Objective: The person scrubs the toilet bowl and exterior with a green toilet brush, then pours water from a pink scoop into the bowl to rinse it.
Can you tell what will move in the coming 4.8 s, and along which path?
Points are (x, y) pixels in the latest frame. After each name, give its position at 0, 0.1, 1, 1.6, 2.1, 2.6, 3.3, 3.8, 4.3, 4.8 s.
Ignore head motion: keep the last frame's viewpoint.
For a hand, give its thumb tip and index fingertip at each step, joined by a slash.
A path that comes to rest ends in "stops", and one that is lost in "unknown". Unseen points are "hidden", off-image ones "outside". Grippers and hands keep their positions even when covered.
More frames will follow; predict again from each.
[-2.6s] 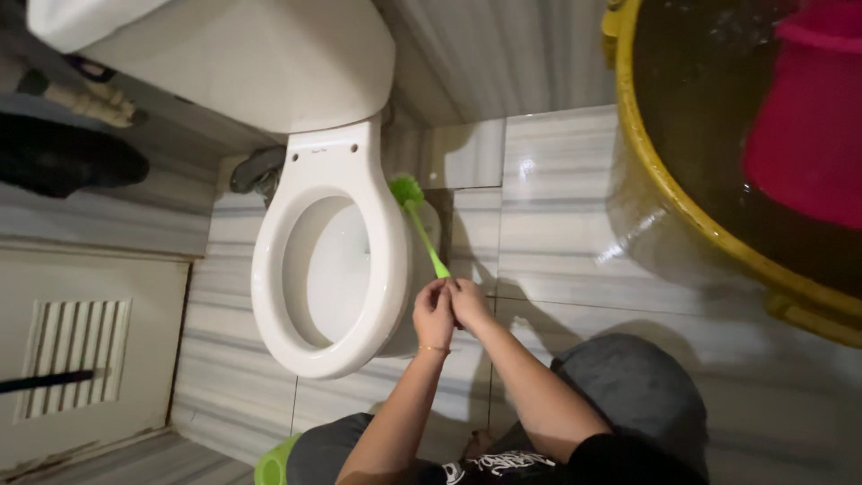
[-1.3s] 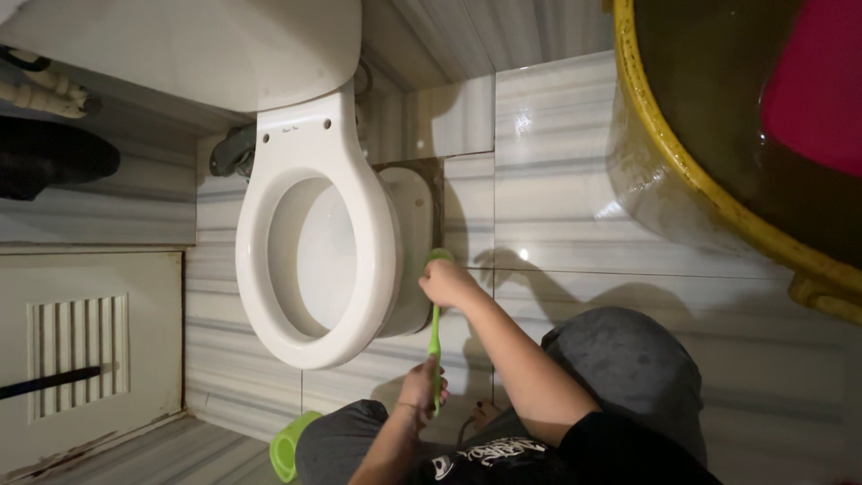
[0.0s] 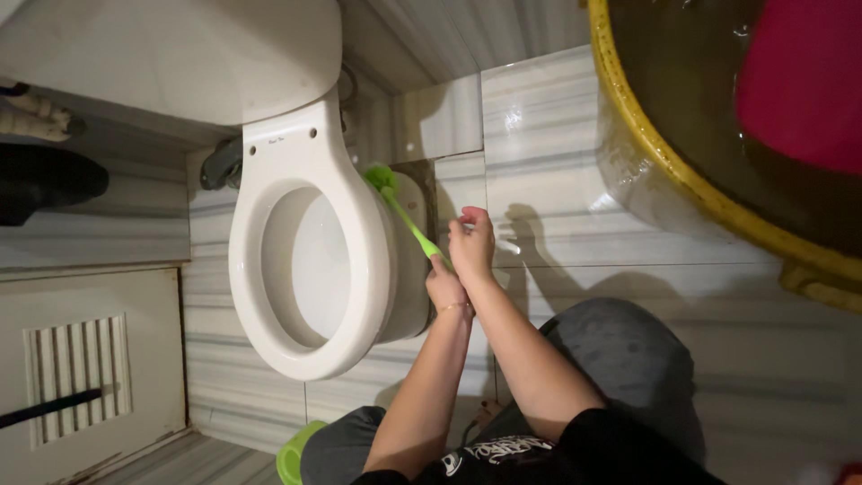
green toilet brush: (412, 228) (409, 224) (407, 227) (425, 285) (421, 346) (391, 370) (417, 328) (411, 244) (414, 302) (422, 303)
left hand: (432, 254)/(457, 261) (432, 257)/(457, 263) (421, 245)/(442, 263) (430, 320)/(439, 336) (414, 380)/(426, 397) (375, 440)/(379, 444) (409, 380)/(426, 387) (410, 282)/(432, 295) (410, 336)/(428, 350) (413, 350)/(425, 364)
right hand: (454, 222)/(464, 211) (458, 220)/(468, 209) (474, 218)/(480, 211) (483, 219)/(487, 212) (482, 217)/(486, 210) (479, 215)/(484, 210) (471, 212)/(476, 205) (477, 207)/(482, 202) (480, 212)/(484, 205) (472, 212)/(474, 205)

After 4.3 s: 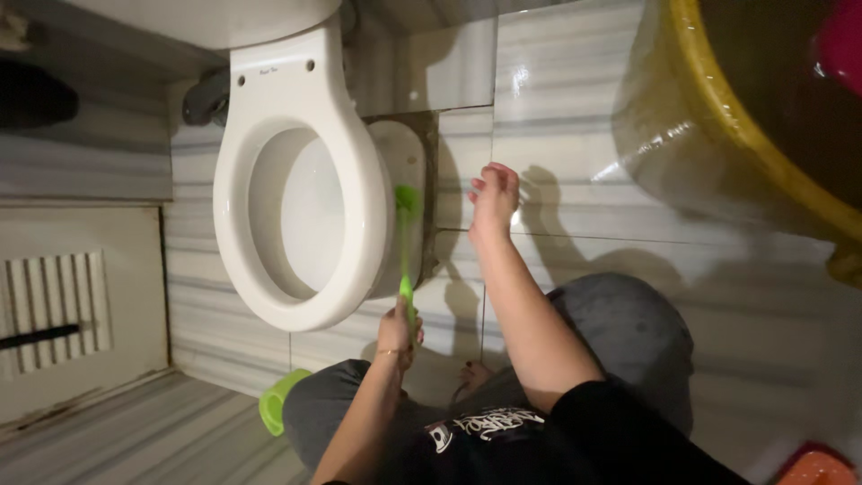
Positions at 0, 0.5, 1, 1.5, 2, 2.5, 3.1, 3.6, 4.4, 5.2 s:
green toilet brush: (405, 263) (413, 264) (337, 178) (257, 165) (226, 115) (173, 78) (116, 41) outside (131, 40) (94, 74)
left hand: (400, 297)/(417, 312) (401, 311)/(413, 326) (326, 281)/(340, 292) (258, 254)/(278, 239) (187, 336)/(213, 329) (98, 323)/(128, 316) (61, 233)/(92, 232) (17, 301)/(36, 300) outside outside/(22, 222)
right hand: (486, 172)/(490, 165) (476, 171)/(479, 164) (417, 165)/(411, 163) (292, 224)/(308, 224) (255, 158)/(292, 166) (202, 118)/(242, 139) (131, 94)/(155, 81) (134, 25)/(160, 15) (144, 86)/(174, 81) (82, 154)/(114, 144)

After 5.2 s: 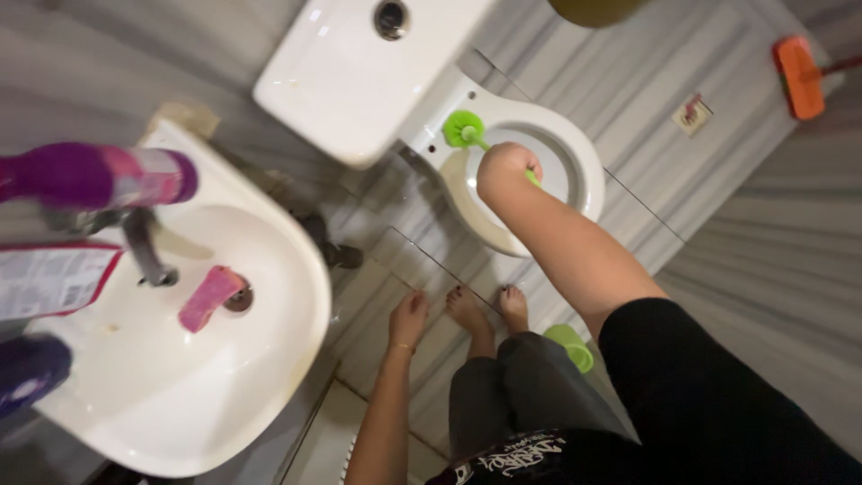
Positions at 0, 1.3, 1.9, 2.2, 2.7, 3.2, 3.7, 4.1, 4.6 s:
green toilet brush: (482, 144) (446, 287) (424, 283) (409, 281) (454, 275) (452, 225) (455, 269) (451, 270) (440, 244)
left hand: (425, 298)/(423, 294) (436, 342)/(442, 338) (407, 340)/(413, 333) (427, 309)/(424, 303) (394, 287)/(383, 275) (395, 290)/(388, 277) (392, 289)/(385, 275) stops
right hand: (508, 189)/(509, 177) (450, 327)/(457, 338) (436, 332)/(442, 337) (428, 319)/(430, 316) (449, 297)/(453, 304) (452, 243)/(451, 254) (456, 290)/(458, 304) (450, 292)/(447, 304) (441, 263)/(435, 272)

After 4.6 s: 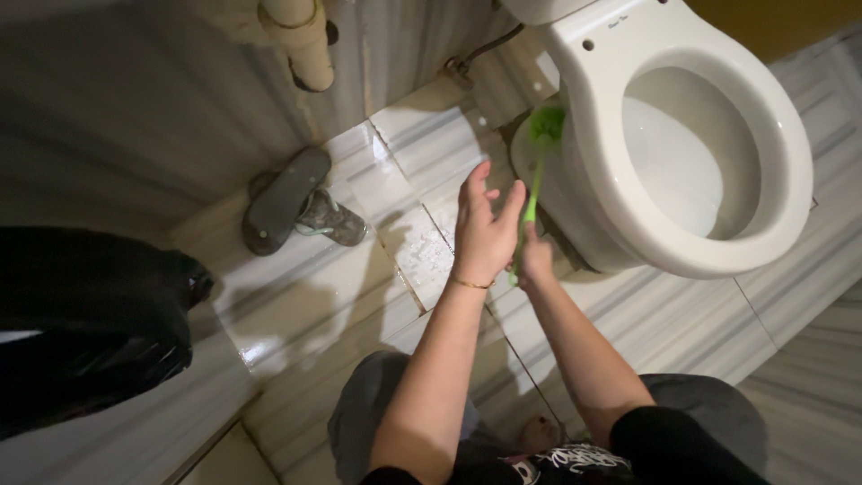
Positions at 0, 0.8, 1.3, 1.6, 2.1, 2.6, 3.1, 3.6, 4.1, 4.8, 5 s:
green toilet brush: (533, 191) (521, 164) (533, 160) (534, 161) (535, 169) (548, 207) (548, 206) (570, 233) (586, 255) (677, 289) (690, 293)
left hand: (522, 186)/(487, 163) (519, 181)/(485, 158) (525, 181)/(488, 157) (525, 186)/(489, 162) (524, 177)/(486, 153) (527, 178)/(491, 157) (528, 177)/(494, 157) (531, 184)/(498, 163) (542, 179)/(508, 160) (557, 190)/(525, 171) (551, 188)/(519, 170)
right hand: (530, 224)/(514, 242) (521, 208)/(502, 225) (534, 213)/(517, 236) (535, 215)/(523, 239) (543, 216)/(529, 240) (552, 237)/(541, 261) (560, 264)/(549, 286) (587, 298)/(576, 319) (601, 306)/(597, 330) (701, 332)/(718, 353) (720, 342)/(740, 366)

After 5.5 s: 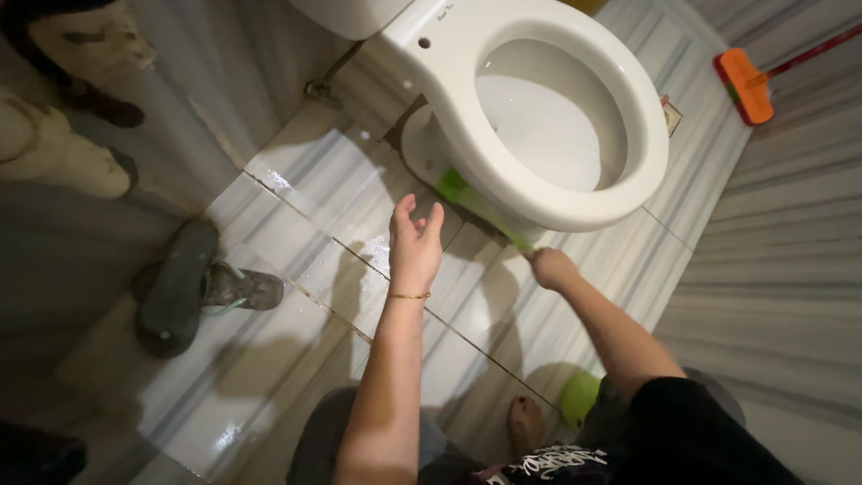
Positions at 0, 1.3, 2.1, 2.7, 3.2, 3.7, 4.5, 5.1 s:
green toilet brush: (498, 222) (541, 258) (591, 243) (527, 239) (454, 186) (419, 164) (440, 183) (466, 205)
left hand: (438, 207)/(411, 196) (451, 202)/(427, 190) (450, 202)/(426, 190) (425, 202)/(404, 195) (408, 192)/(398, 197) (401, 195)/(390, 204) (402, 202)/(392, 208) (408, 209)/(399, 212)
right hand: (533, 259)/(522, 252) (570, 286)/(588, 305) (605, 266)/(632, 283) (552, 270)/(571, 294) (477, 212)/(473, 231) (437, 190)/(431, 201) (459, 217)/(458, 241) (485, 243)/(483, 264)

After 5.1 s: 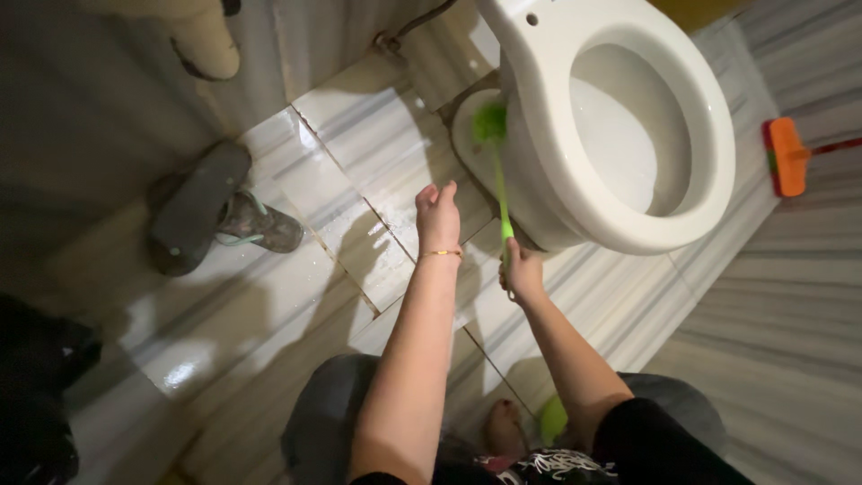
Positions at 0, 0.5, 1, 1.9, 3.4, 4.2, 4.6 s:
green toilet brush: (501, 195) (501, 184) (502, 225) (475, 228) (558, 194) outside outside
left hand: (449, 184)/(433, 185) (452, 184)/(436, 184) (450, 185)/(437, 184) (440, 190)/(433, 188) (544, 232)/(493, 224) outside unknown
right hand: (512, 237)/(503, 259) (510, 230)/(503, 243) (513, 265)/(512, 289) (478, 260)/(469, 282) (589, 247)/(586, 295) outside outside

